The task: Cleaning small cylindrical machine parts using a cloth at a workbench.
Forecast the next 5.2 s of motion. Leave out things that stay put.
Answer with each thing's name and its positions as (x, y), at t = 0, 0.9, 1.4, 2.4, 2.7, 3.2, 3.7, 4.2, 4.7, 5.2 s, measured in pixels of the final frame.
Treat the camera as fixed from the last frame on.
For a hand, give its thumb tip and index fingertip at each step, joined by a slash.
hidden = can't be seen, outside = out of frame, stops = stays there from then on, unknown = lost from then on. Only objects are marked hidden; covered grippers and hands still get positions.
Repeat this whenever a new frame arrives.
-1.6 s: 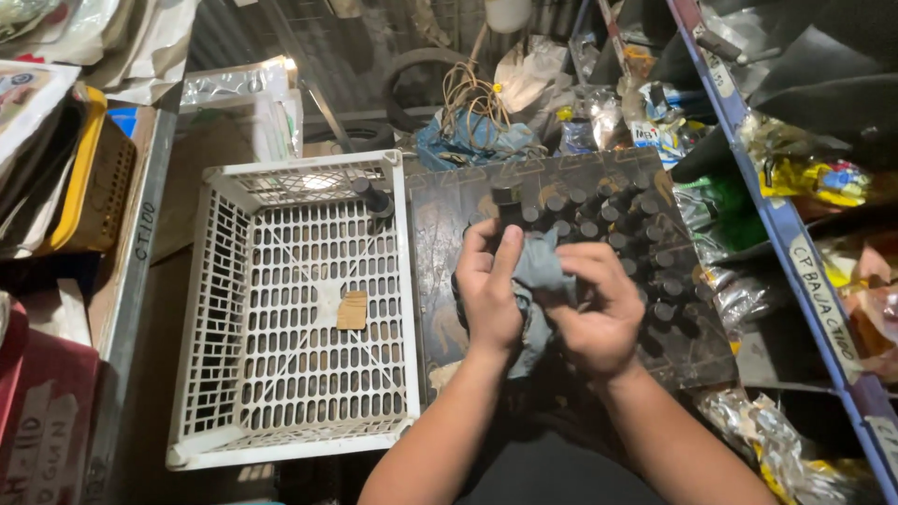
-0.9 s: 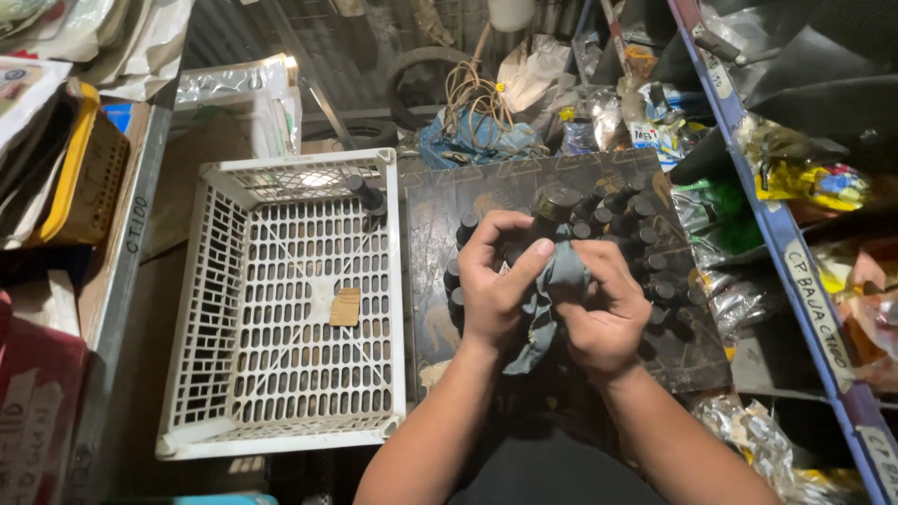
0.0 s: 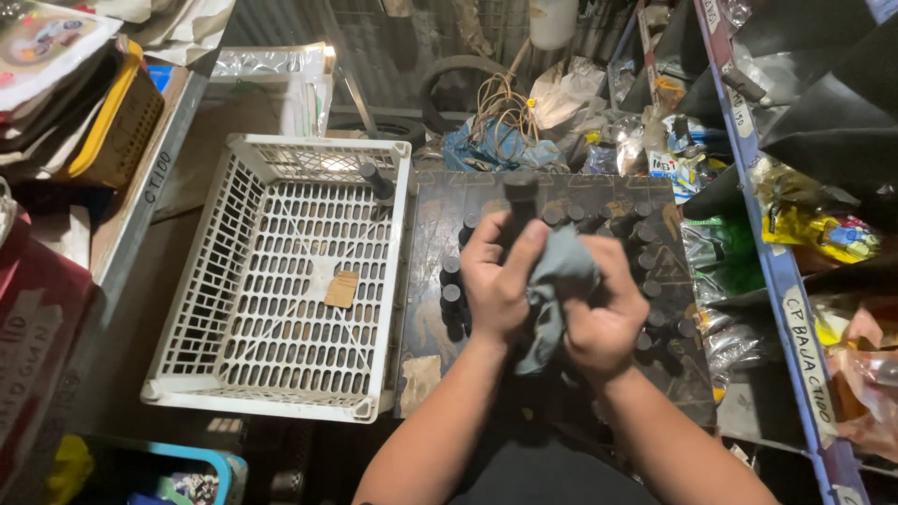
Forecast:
blue-grey cleaning cloth: (558, 281) (488, 262) (517, 267) (384, 253) (365, 238) (377, 238) (406, 236) (488, 271) (505, 290) (539, 272)
small black capped cylindrical bottle: (519, 224) (496, 219) (514, 221) (380, 206) (364, 196) (378, 205) stops
small black capped cylindrical bottle: hidden hidden hidden hidden hidden hidden hidden hidden (483, 245) (512, 232)
left hand: (543, 228)/(540, 227) (480, 209)/(476, 204) (510, 207)/(513, 211) (358, 203)/(351, 186) (340, 198)/(331, 178) (361, 202)/(356, 192) (361, 207)/(335, 181) (460, 243)/(449, 224) (470, 229)/(456, 221) (529, 223)/(515, 193)
right hand: (555, 269)/(559, 256) (479, 253)/(488, 247) (513, 264)/(514, 250) (368, 212)/(351, 179) (341, 197)/(338, 172) (361, 201)/(362, 183) (390, 205)/(389, 184) (472, 225)/(479, 215) (495, 248)/(500, 234) (520, 236)/(528, 212)

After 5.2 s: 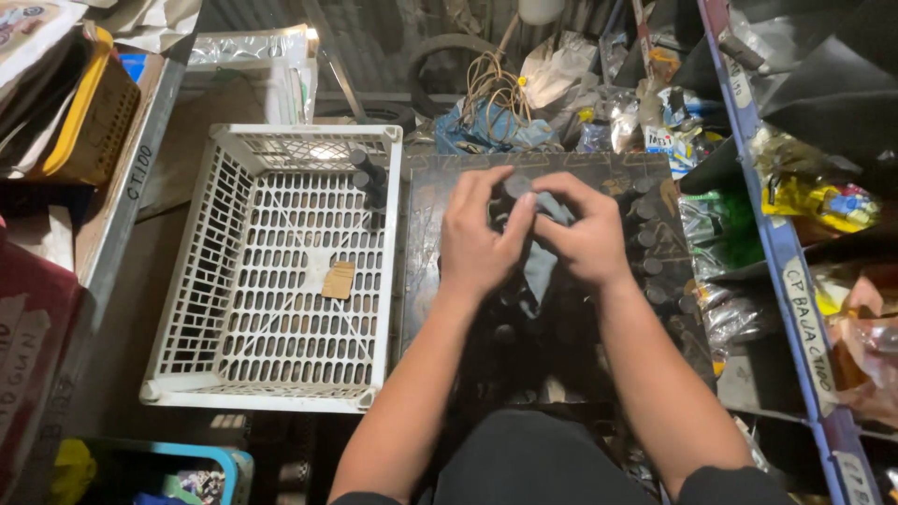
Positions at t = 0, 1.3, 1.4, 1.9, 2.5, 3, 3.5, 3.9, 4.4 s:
blue-grey cleaning cloth: (543, 252) (487, 251) (467, 265) (488, 262) (574, 227) (524, 246) (482, 239) (500, 237) (501, 253)
small black capped cylindrical bottle: (514, 212) (472, 209) (451, 209) (467, 194) (547, 191) (491, 182) (457, 191) (464, 195) (468, 191)
left hand: (532, 201)/(515, 170) (454, 217)/(471, 164) (438, 198)/(461, 157) (456, 196)/(464, 159) (543, 196)/(552, 173) (485, 181)/(499, 162) (445, 196)/(462, 190) (448, 189)/(467, 177) (468, 183)/(487, 181)
right hand: (521, 215)/(529, 190) (489, 228)/(504, 223) (461, 256)/(475, 243) (484, 258)/(494, 232) (567, 213)/(591, 196) (507, 251)/(529, 230) (470, 237)/(490, 215) (502, 201)/(505, 190) (506, 229)/(519, 211)

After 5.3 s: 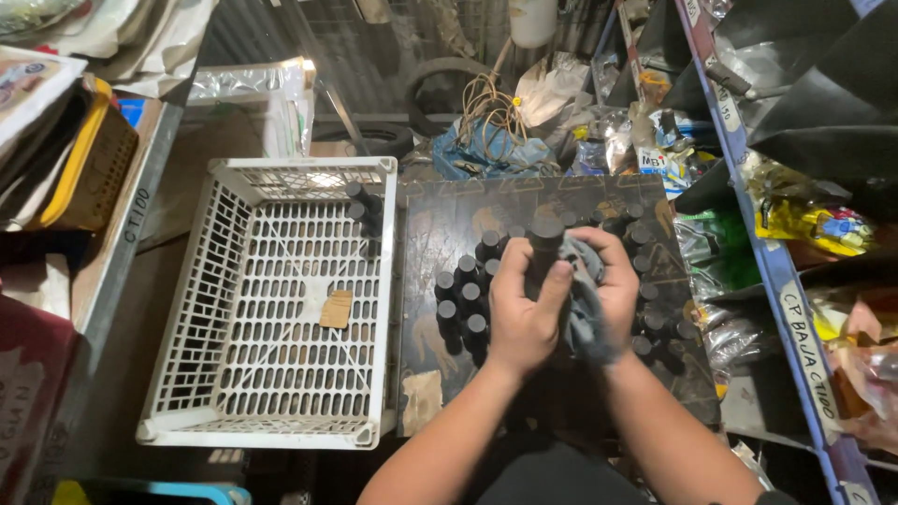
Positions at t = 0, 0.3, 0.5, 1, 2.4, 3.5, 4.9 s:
blue-grey cleaning cloth: (584, 290) (539, 300) (544, 292) (481, 294) (568, 288) (462, 276) (588, 322)
small black capped cylindrical bottle: (543, 258) (505, 243) (507, 249) (440, 228) (534, 253) (443, 244) (558, 262)
left hand: (570, 263)/(562, 266) (508, 241)/(521, 243) (499, 248)/(527, 252) (438, 225)/(463, 218) (548, 256)/(539, 244) (427, 243)/(455, 260) (571, 260)/(558, 260)
right hand: (559, 258)/(568, 237) (530, 304)/(540, 276) (525, 268)/(538, 241) (476, 295)/(489, 262) (558, 264)/(564, 236) (458, 273)/(468, 239) (581, 295)/(593, 272)

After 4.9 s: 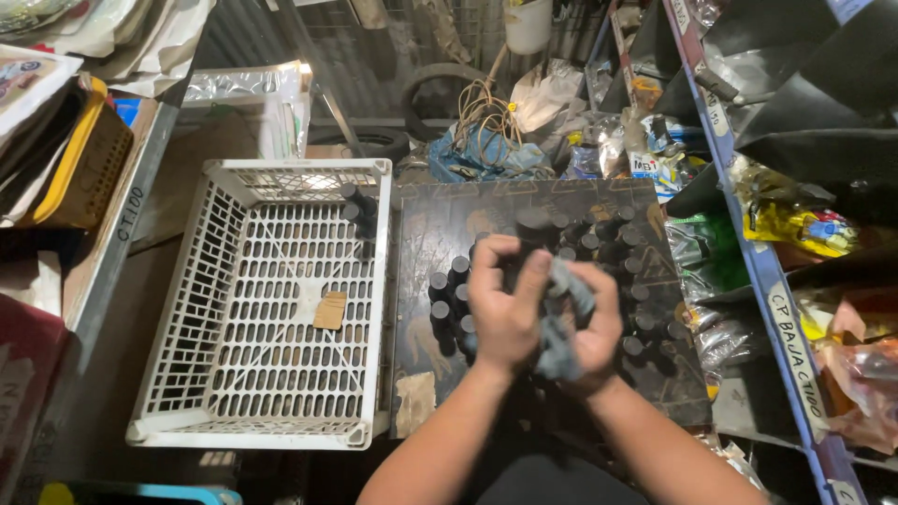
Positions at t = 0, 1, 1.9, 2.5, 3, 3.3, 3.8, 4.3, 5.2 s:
blue-grey cleaning cloth: (561, 316) (453, 288) (506, 296) (556, 292) (506, 283) (462, 302) (434, 317) (326, 298) (319, 283)
small black capped cylindrical bottle: (530, 255) (452, 245) (473, 226) (526, 237) (478, 227) (433, 230) (433, 251) (334, 248) (346, 250)
left hand: (540, 252)/(529, 253) (416, 255)/(426, 259) (482, 236)/(481, 240) (518, 238)/(543, 259) (475, 239)/(490, 234) (418, 237)/(426, 241) (397, 255)/(421, 252) (296, 253)/(286, 234) (335, 257)/(324, 244)
right hand: (554, 289)/(567, 266) (446, 271)/(456, 245) (500, 282)/(511, 256) (535, 283)/(559, 250) (514, 268)/(518, 241) (468, 287)/(467, 267) (426, 276)/(442, 300) (315, 261)/(301, 220) (309, 261)/(319, 236)

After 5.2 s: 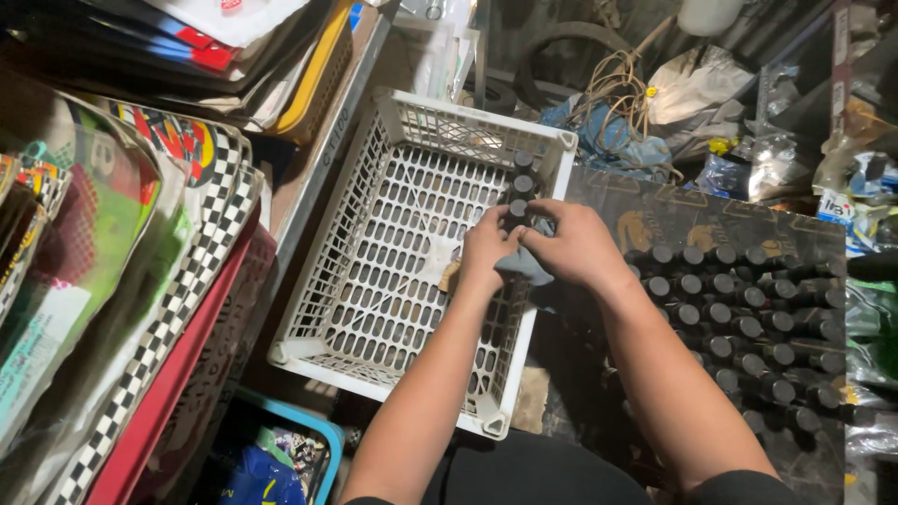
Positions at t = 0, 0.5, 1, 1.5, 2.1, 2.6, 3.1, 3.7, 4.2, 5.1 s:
blue-grey cleaning cloth: (523, 260) (609, 285) (671, 342) (750, 369) (852, 361) (833, 303) (717, 274) (871, 352) outside (724, 321)
small black capped cylindrical bottle: (514, 220) (532, 220) stops
small black capped cylindrical bottle: hidden hidden (657, 294) (778, 302) (834, 302) (795, 295) (726, 278) (879, 296) outside (753, 250)
left hand: (524, 231)/(509, 212) (559, 238)/(542, 204) (635, 303)/(616, 289) (816, 319)/(791, 275) (860, 312)/(799, 264) (819, 329)/(786, 261) (730, 281)/(693, 209) outside/(889, 266) outside (748, 301)/(744, 218)
right hand: (526, 235)/(531, 208) (613, 264)/(608, 237) (687, 313)/(684, 293) (752, 316)/(754, 328) (865, 317)/(872, 324) (781, 311)/(814, 301) (692, 348)/(735, 290) (846, 351)/(876, 310) outside (740, 304)/(776, 265)

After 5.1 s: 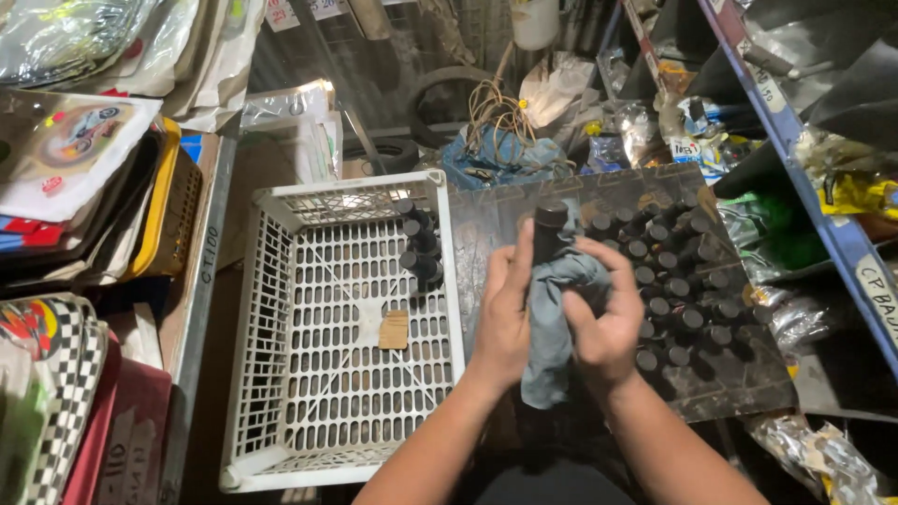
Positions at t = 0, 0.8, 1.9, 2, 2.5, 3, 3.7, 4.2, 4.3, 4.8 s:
blue-grey cleaning cloth: (557, 309) (621, 311) (682, 312) (685, 280) (616, 280) (587, 295) (677, 310) (715, 278) (713, 268) (647, 289)
small black capped cylindrical bottle: (549, 244) (596, 242) (625, 245) (638, 244) (569, 257) (551, 236) (635, 237) (661, 246) (663, 257) (605, 247)
left hand: (557, 288)/(529, 222) (601, 273)/(571, 212) (645, 250)/(600, 237) (649, 257)/(623, 245) (599, 269)/(570, 252) (551, 251)/(548, 225) (640, 252)/(629, 224) (693, 262)/(651, 236) (703, 270)/(658, 244) (620, 262)/(599, 233)
right hand: (559, 291)/(577, 247) (621, 319)/(632, 297) (673, 327)/(671, 291) (685, 282)/(675, 248) (600, 286)/(607, 255) (587, 308)/(583, 256) (661, 322)/(664, 281) (688, 281)/(704, 246) (683, 267)/(704, 235) (629, 279)/(635, 263)

